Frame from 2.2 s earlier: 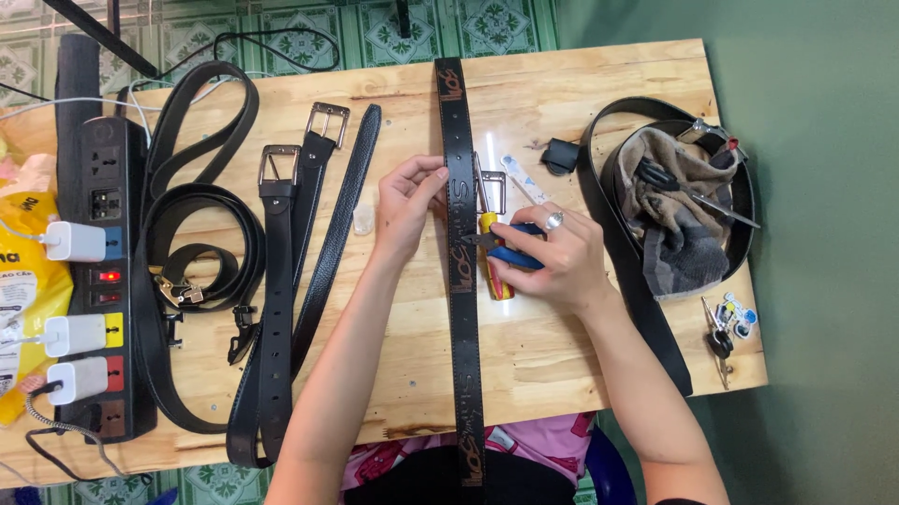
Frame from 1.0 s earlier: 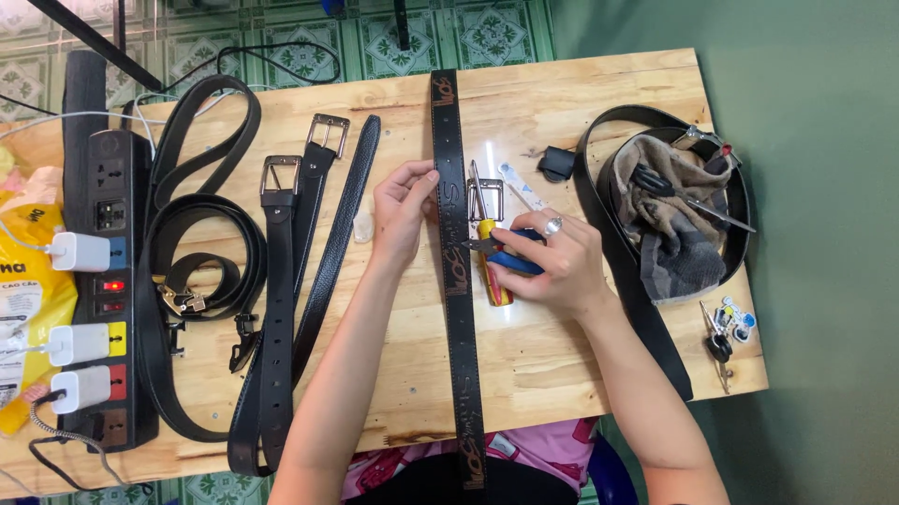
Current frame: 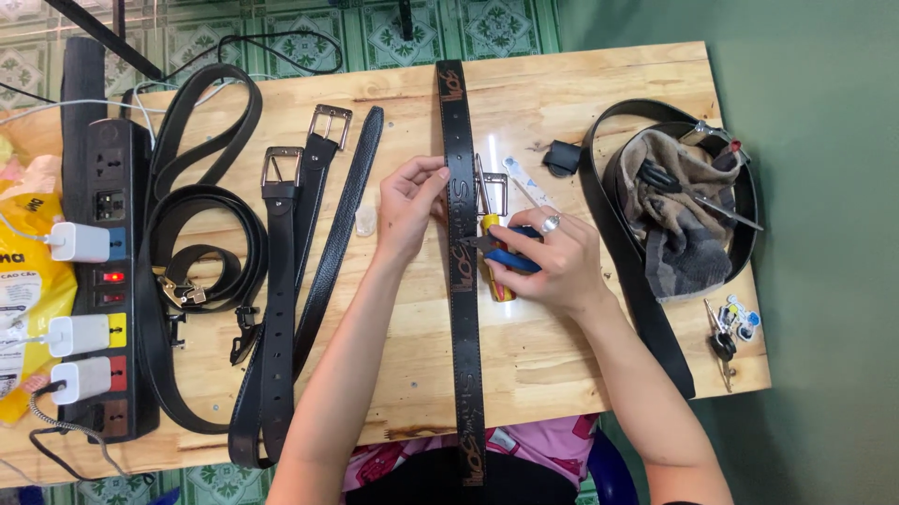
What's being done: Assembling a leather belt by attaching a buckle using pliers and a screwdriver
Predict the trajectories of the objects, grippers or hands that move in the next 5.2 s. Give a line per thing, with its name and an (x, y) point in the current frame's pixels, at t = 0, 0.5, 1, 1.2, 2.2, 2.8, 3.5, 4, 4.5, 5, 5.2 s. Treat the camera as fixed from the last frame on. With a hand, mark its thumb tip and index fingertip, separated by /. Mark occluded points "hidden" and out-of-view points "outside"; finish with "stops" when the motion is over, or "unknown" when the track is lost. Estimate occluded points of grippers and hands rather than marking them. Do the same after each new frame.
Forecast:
left hand: (447, 172)/(452, 161) (447, 171)/(450, 160) (449, 173)/(452, 161) (450, 174)/(453, 162) (448, 173)/(451, 161) (471, 199)/(460, 154) (465, 187)/(456, 149) stops

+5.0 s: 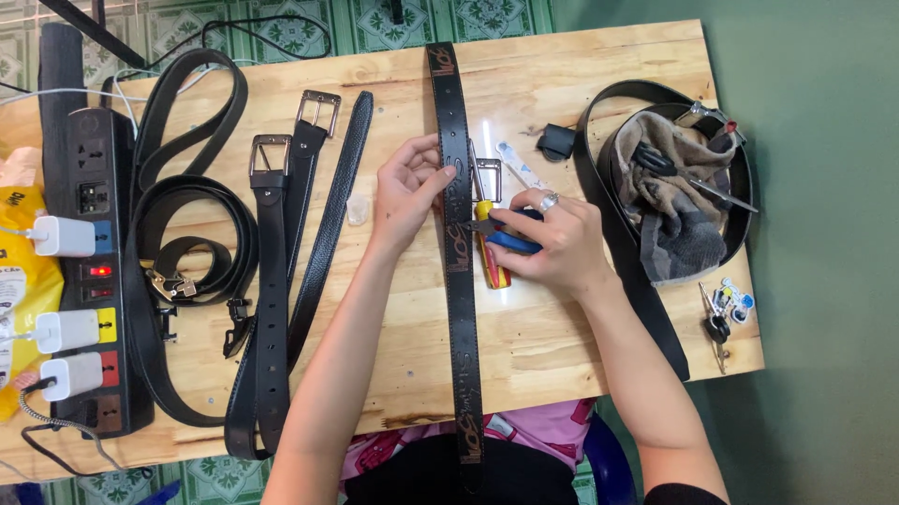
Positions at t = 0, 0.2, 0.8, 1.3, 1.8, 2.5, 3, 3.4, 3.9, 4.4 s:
blue-handled cutting pliers: (507, 231) (506, 234) (508, 241) (501, 244) (509, 242) (507, 251) (507, 250) (500, 253) (502, 254) (493, 257)
right hand: (488, 237)/(494, 216) (487, 240)/(492, 220) (490, 251)/(494, 228) (482, 253)/(485, 234) (494, 253)/(497, 232) (486, 263)/(492, 241) (488, 262)/(493, 240) (479, 265)/(483, 243) (486, 265)/(489, 244) (473, 268)/(476, 247)

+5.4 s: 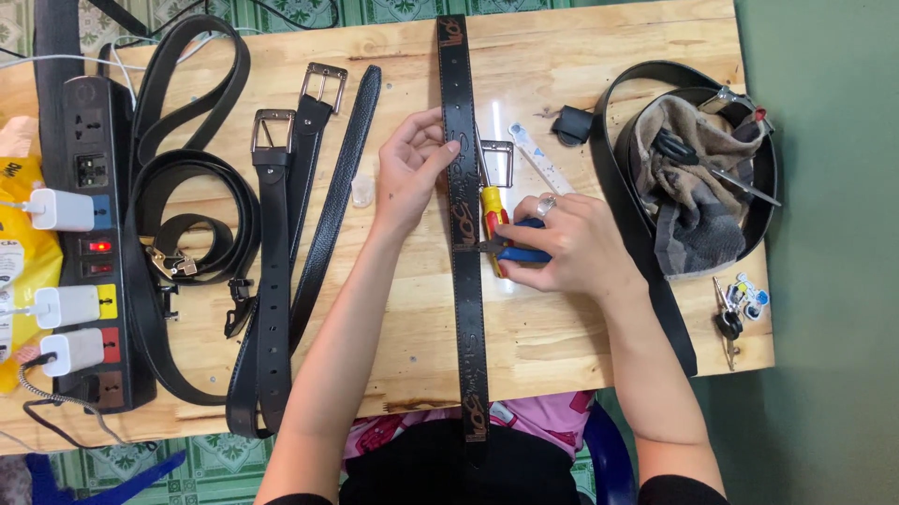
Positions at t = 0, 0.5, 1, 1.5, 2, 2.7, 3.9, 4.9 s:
black belt strap with orange lettering: (465, 222) (460, 222) (453, 216) (465, 224) (472, 226) (476, 226) (441, 221) (440, 221)
blue-handled cutting pliers: (514, 245) (515, 239) (529, 199) (544, 172) (535, 173) (542, 168) stops
yellow and red screwdriver: (492, 205) (492, 205) (492, 205) (492, 205) (492, 205) (500, 208) (541, 171) (503, 211)
left hand: (457, 146)/(447, 112) (456, 145)/(447, 110) (440, 134)/(433, 96) (464, 177)/(458, 133) (471, 179)/(466, 122) (476, 180)/(458, 129) (444, 168)/(449, 100) (436, 141)/(459, 117)
right hand: (496, 257)/(504, 237) (498, 248)/(506, 230) (506, 202)/(523, 164) (526, 176)/(546, 149) (517, 181)/(536, 156) (479, 283)/(476, 231) (534, 217)/(528, 222) (504, 261)/(505, 259)

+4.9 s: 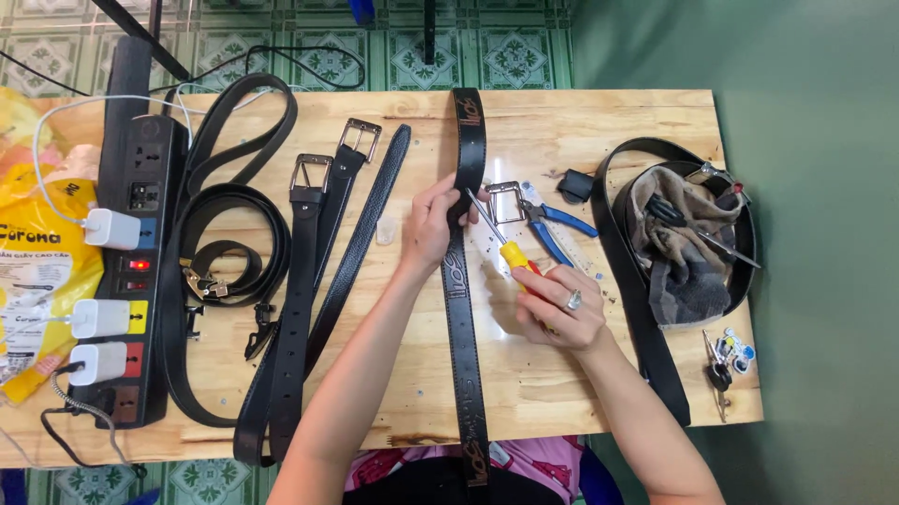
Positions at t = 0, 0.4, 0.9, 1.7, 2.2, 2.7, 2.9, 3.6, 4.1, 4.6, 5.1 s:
black belt strap with orange lettering: (454, 264) (454, 268) (453, 269) (452, 280) (441, 264) (426, 272) (425, 272) (422, 275) (424, 276) (427, 272) (436, 268)
yellow and red screwdriver: (514, 257) (504, 253) (509, 243) (497, 222) (499, 223) (492, 220) (492, 224) (495, 223) (496, 223) (494, 217) (498, 210)
left hand: (455, 194)/(476, 175) (457, 177)/(483, 192) (466, 181)/(479, 201) (481, 211)/(501, 197) (482, 207)/(490, 191) (486, 222)/(482, 198) (491, 225)/(485, 199) (490, 223)/(486, 197) (488, 219)/(484, 193) (482, 206)/(478, 185) (476, 195)/(477, 190)
right hand: (516, 299)/(516, 298) (505, 294)/(496, 291) (512, 273)/(501, 285) (493, 263)/(494, 283) (498, 261)/(483, 279) (505, 252)/(522, 232) (517, 248)/(515, 227) (523, 251)/(536, 227) (525, 250)/(544, 220) (521, 247)/(543, 226) (534, 246)/(550, 227)

